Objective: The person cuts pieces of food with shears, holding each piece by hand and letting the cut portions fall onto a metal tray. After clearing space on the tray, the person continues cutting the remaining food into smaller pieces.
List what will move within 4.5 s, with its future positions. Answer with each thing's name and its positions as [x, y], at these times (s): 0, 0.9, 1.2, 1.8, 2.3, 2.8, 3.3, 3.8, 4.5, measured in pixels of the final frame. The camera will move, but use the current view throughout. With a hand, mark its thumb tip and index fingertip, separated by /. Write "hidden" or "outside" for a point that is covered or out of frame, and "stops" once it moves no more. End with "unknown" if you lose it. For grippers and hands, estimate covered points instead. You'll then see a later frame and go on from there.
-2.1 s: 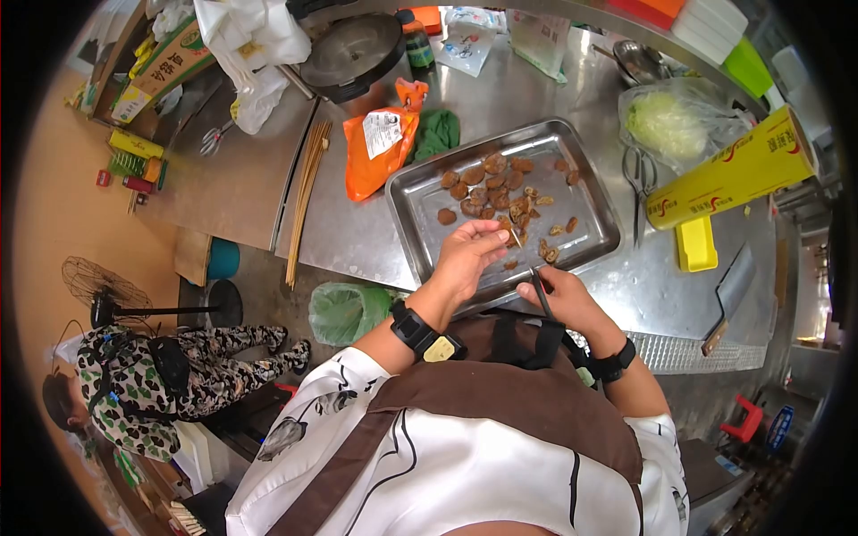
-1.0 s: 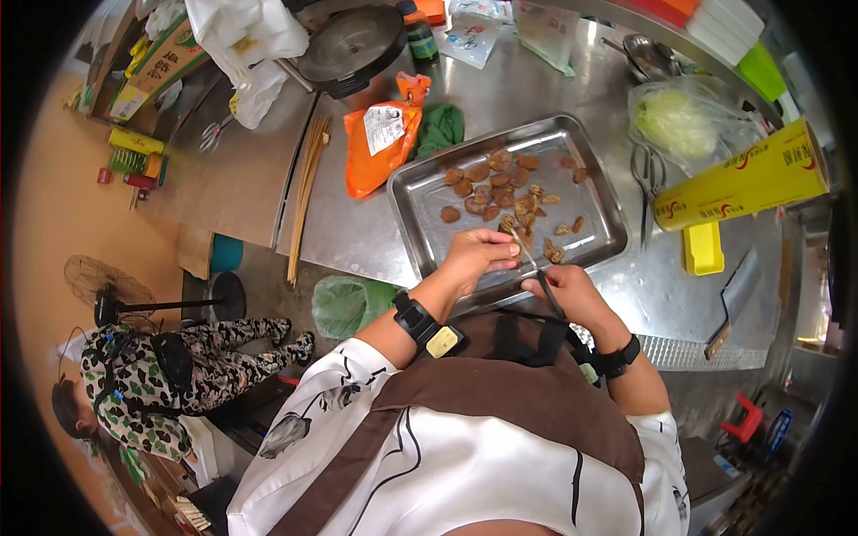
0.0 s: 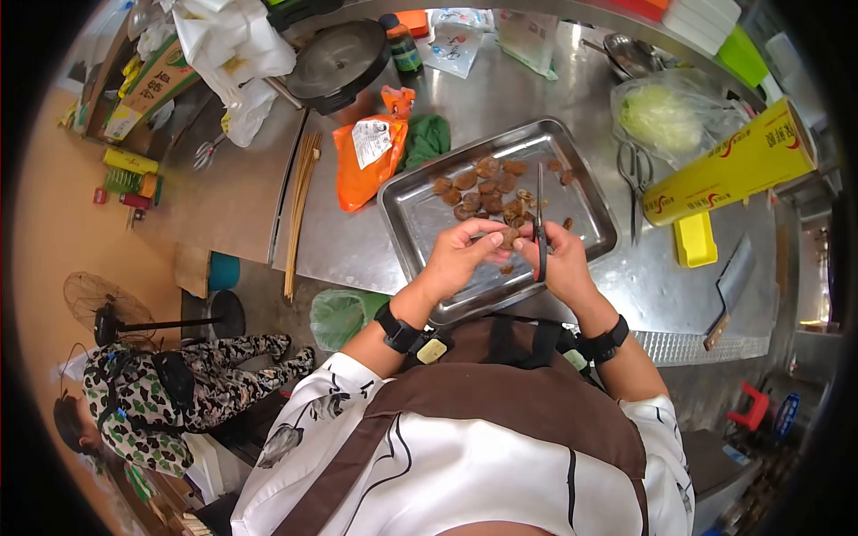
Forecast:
black and red kitchen shears: [540, 228] [543, 231] [522, 258] [518, 261] [520, 266] [529, 265] [520, 271] [519, 273] [542, 263]
round brown food piece: [508, 237] [516, 246] [490, 223] [494, 225] [500, 240] [493, 227] [496, 239] [496, 248] hidden
left hand: [496, 235]/[505, 228] [512, 254]/[518, 243] [483, 231]/[488, 222] [489, 231]/[489, 224] [497, 245]/[496, 241] [487, 233]/[488, 224] [491, 237]/[488, 234] [495, 252]/[491, 249] [462, 225]/[463, 207]
right hand: [519, 245]/[523, 236] [526, 250]/[528, 246] [507, 287]/[537, 278] [506, 276]/[535, 278] [511, 278]/[539, 282] [515, 282]/[542, 285] [506, 285]/[537, 291] [506, 287]/[536, 291] [528, 273]/[549, 288]

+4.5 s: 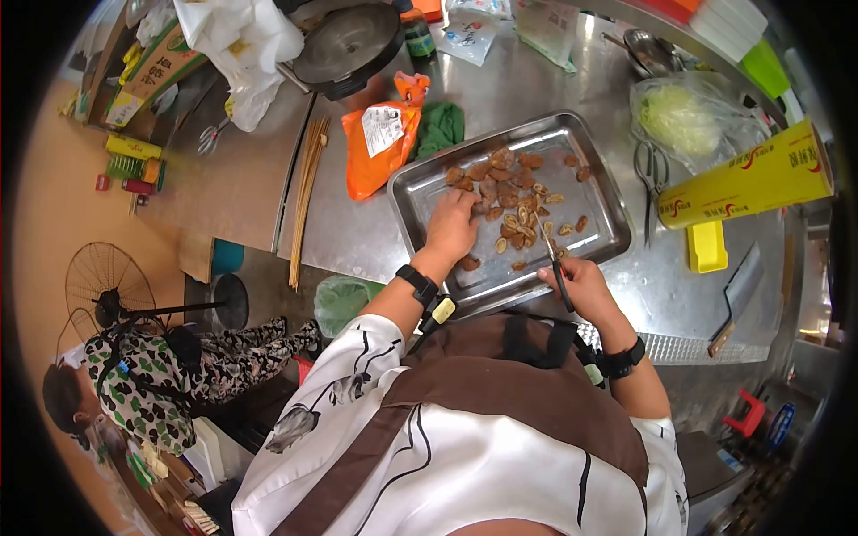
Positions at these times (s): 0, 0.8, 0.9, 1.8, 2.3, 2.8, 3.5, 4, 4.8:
black and red kitchen shears: [556, 264] [543, 261] [544, 263] [549, 266] [545, 274] [541, 273] [550, 268] [540, 277] [538, 283]
round brown food piece: [476, 202] [518, 218] [522, 223] [523, 234] [522, 231] [518, 233] [520, 237] [519, 240] [513, 256]
left hand: [476, 220]/[476, 201] [500, 220]/[512, 211] [505, 224]/[517, 215] [516, 234]/[518, 227] [512, 232]/[516, 224] [513, 234]/[517, 228] [512, 240]/[513, 230] [515, 239]/[514, 233] [510, 253]/[509, 250]
right hand: [542, 274]/[563, 290] [524, 279]/[556, 279] [526, 280]/[559, 281] [535, 277]/[557, 287] [530, 286]/[555, 293] [525, 285]/[546, 294] [534, 280]/[552, 295] [525, 287]/[546, 298] [524, 295]/[543, 311]

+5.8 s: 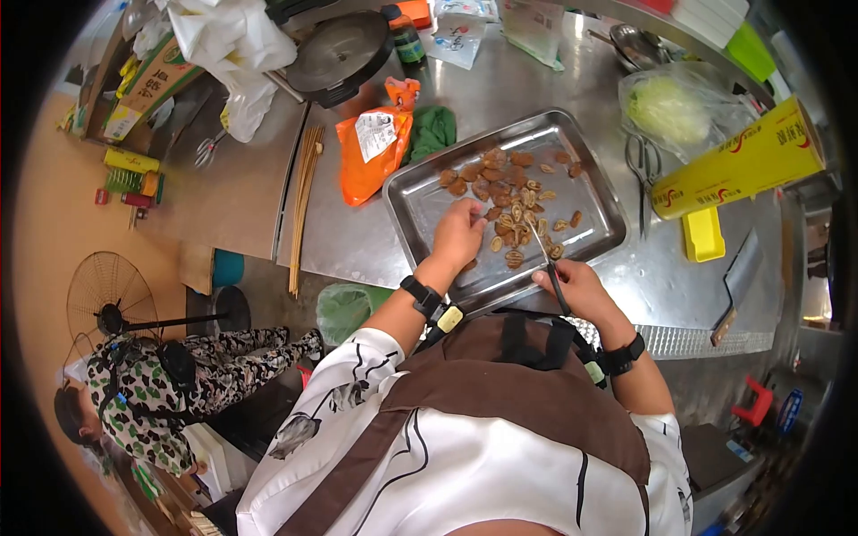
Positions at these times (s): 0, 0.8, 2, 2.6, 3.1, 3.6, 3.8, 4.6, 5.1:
brown food piece: hidden [495, 198] [494, 200] [518, 213] [522, 224] [517, 231] [517, 229] [517, 231] [521, 242]
left hand: [483, 219]/[480, 213] [500, 207]/[500, 192] [483, 202]/[494, 187] [509, 219]/[512, 201] [516, 229]/[519, 218] [509, 233]/[511, 227] [508, 231]/[509, 224] [512, 229]/[510, 224] [518, 243]/[518, 240]
right hand: [536, 276]/[556, 288] [549, 286]/[568, 295] [536, 268]/[559, 274] [526, 273]/[558, 269] [531, 275]/[560, 279] [535, 279]/[559, 288] [530, 285]/[558, 290] [523, 279]/[546, 289] [524, 276]/[540, 295]

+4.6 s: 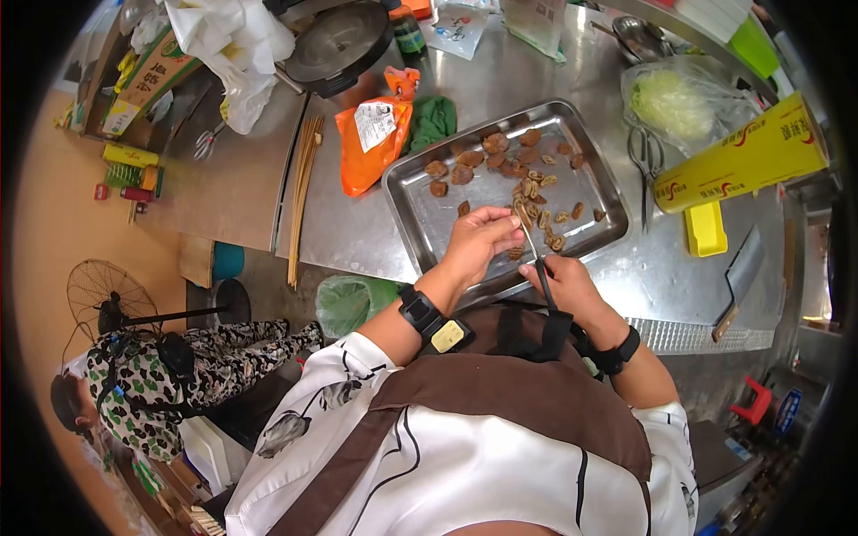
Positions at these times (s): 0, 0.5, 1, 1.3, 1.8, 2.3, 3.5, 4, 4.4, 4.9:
black and red kitchen shears: [538, 261] [538, 260] [551, 252] [552, 255] [571, 225] [566, 222] [542, 249] stops
round brown food piece: [461, 174] [461, 174] [461, 174] [463, 170] [517, 200] [542, 229] [514, 209] [511, 212] [513, 223] [512, 214]
left hand: [513, 220]/[511, 214] [519, 234]/[519, 231] [478, 204]/[473, 189] [466, 184]/[462, 164] [510, 205]/[523, 203] [532, 241]/[537, 217] [506, 218]/[508, 205] [509, 219]/[514, 209] [512, 231]/[515, 226] [505, 217]/[501, 213]
right hand: [523, 270]/[547, 281] [525, 267]/[541, 287] [535, 262]/[550, 283] [541, 269]/[556, 288] [547, 244]/[551, 240] [543, 242]/[545, 233] [523, 274]/[555, 272] stops

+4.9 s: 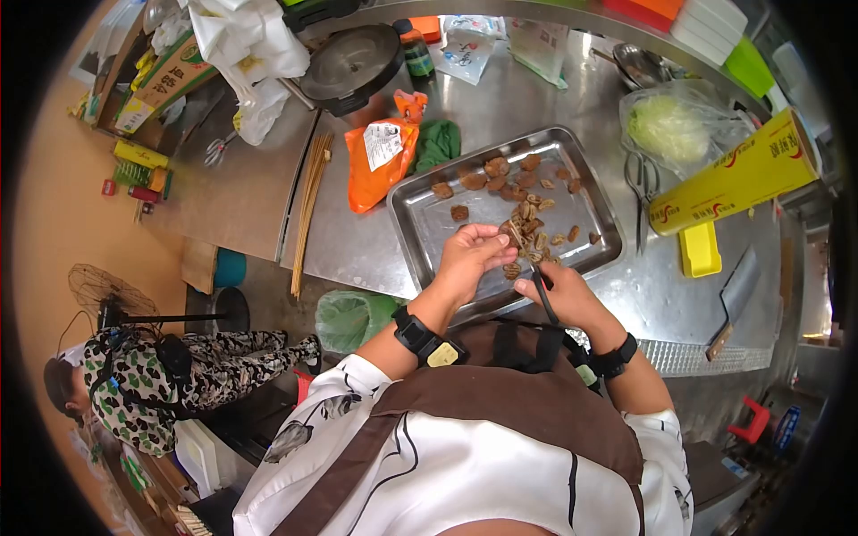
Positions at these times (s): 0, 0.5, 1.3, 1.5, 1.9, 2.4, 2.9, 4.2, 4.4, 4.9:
black and red kitchen shears: [535, 271] [531, 274] [539, 266] [547, 268] [552, 274] [573, 283] [556, 221] [534, 270] stops
oval brown food piece: [473, 181] [473, 181] [473, 181] [473, 181] [473, 181] [483, 184] [527, 232] [507, 229] stops
left hand: [502, 237]/[499, 233] [505, 240]/[502, 235] [512, 250]/[513, 248] [464, 222]/[462, 207] [463, 210]/[460, 191] [483, 191]/[483, 186] [523, 240]/[520, 233] [504, 236]/[501, 235] stops
right hand: [519, 286]/[545, 292] [516, 288]/[541, 295] [523, 272]/[538, 290] [531, 273]/[547, 291] [537, 282]/[554, 298] [559, 293]/[571, 306] [529, 238]/[534, 225] [514, 282]/[542, 283] [513, 282]/[542, 286] [515, 280]/[531, 282]

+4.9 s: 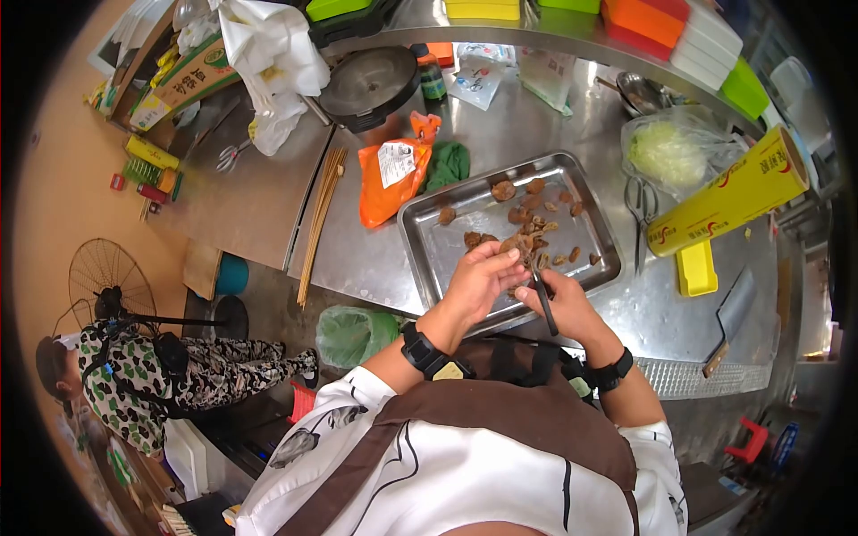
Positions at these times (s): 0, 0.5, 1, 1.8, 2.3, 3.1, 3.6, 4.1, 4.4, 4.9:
black and red kitchen shears: [538, 283] [541, 287] [538, 289] [535, 295] [541, 290] [532, 296] [533, 298] [569, 292] [592, 317] [589, 241]
oval brown food piece: [515, 247] [511, 253] [513, 251] [514, 269] [507, 258] [508, 264] [513, 278] hidden hidden hidden
large round brown food piece: [503, 190] [503, 190] [503, 190] [503, 190] [503, 190] [503, 190] [503, 190] [503, 190] [511, 192] [535, 225]
left hand: [514, 251]/[511, 249] [514, 258]/[512, 258] [511, 257]/[511, 254] [513, 272]/[511, 269] [505, 263]/[505, 258] [506, 265]/[505, 260] [512, 278]/[510, 273] [491, 216]/[495, 196] [504, 203]/[514, 186] [525, 221]/[534, 222]
right hand: [520, 292]/[534, 295] [525, 296]/[547, 309] [522, 303]/[550, 309] [519, 310]/[546, 317] [524, 301]/[549, 309] [516, 310]/[545, 317] [518, 311]/[543, 319] [554, 300]/[567, 317] [577, 322]/[590, 340] [565, 248]/[568, 251]

